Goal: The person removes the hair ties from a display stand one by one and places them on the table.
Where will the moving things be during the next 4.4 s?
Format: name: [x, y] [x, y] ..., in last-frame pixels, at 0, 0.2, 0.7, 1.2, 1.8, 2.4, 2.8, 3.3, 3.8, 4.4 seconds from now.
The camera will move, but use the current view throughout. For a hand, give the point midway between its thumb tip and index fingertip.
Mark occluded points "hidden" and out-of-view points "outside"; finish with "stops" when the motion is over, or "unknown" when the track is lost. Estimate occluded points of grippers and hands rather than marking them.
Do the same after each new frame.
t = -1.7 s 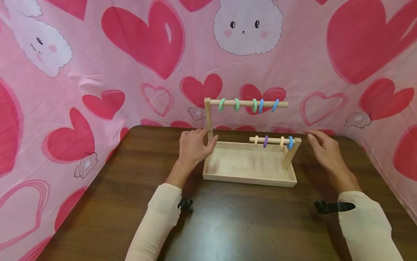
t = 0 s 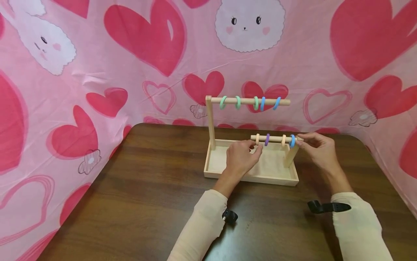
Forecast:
peach hair tie: [257, 138] [258, 138] [257, 138] [254, 137] [248, 138] [247, 141] [250, 146] [259, 153] [271, 166] [287, 186]
left hand: [260, 146] [260, 145] [258, 144] [255, 143] [247, 143] [247, 145] [250, 151] [259, 158] [270, 170] [287, 189]

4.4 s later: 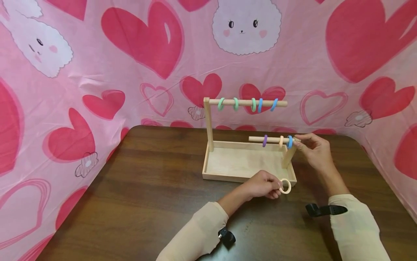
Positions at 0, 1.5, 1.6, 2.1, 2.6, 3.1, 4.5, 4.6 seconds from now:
peach hair tie: [285, 186] [293, 208] stops
left hand: [285, 190] [290, 212] [290, 212] [286, 211] [283, 210] [284, 208] [272, 163] [271, 161]

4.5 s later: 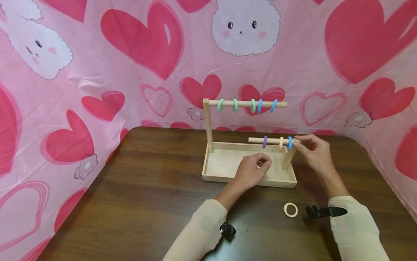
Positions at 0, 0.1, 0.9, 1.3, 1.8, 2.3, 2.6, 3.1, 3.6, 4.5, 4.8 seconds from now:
purple hair tie: [265, 142] [265, 142] [265, 142] [265, 142] [264, 141] [261, 140] [257, 140] [254, 140] [251, 140] [248, 140] [248, 141]
left hand: [272, 164] [271, 162] [265, 149] [267, 147] [267, 146] [265, 145] [262, 145] [258, 144] [255, 145] [250, 145] [251, 146]

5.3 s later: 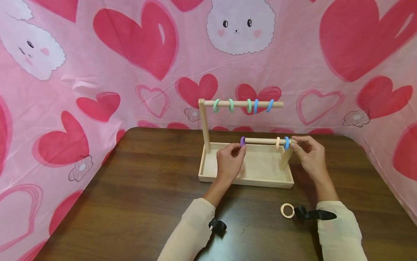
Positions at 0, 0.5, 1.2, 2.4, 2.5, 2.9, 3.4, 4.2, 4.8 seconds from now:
purple hair tie: [242, 142] [243, 148] [256, 165] [271, 206] stops
left hand: [246, 147] [245, 152] [256, 168] [270, 211] [271, 212] [272, 214] [271, 213] [269, 207] [276, 178]

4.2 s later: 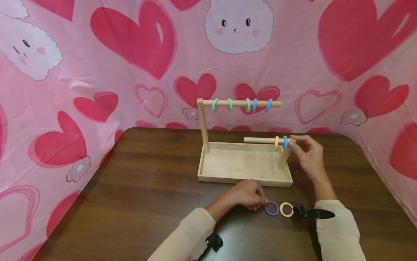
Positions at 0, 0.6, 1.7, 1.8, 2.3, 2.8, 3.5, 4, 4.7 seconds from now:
peach hair tie: [276, 141] [276, 141] [276, 141] [276, 141] [276, 142] [276, 142] [273, 140] [269, 141] [262, 142]
left hand: [268, 206] [275, 178] [275, 156] [276, 154] [279, 148] [281, 148] [277, 147] [272, 147] [265, 147]

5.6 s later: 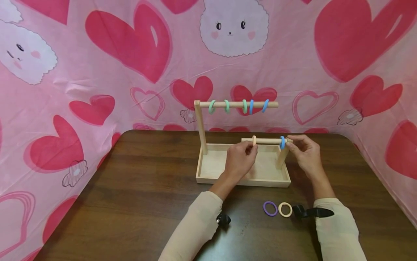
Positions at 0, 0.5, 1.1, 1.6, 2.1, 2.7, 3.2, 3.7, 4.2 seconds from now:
peach hair tie: [254, 141] [251, 141] [247, 141] [242, 141] [238, 142] [239, 148] [246, 163] [254, 189] [252, 202]
left hand: [258, 146] [254, 147] [250, 147] [245, 147] [241, 147] [241, 152] [246, 168] [252, 193] [250, 206]

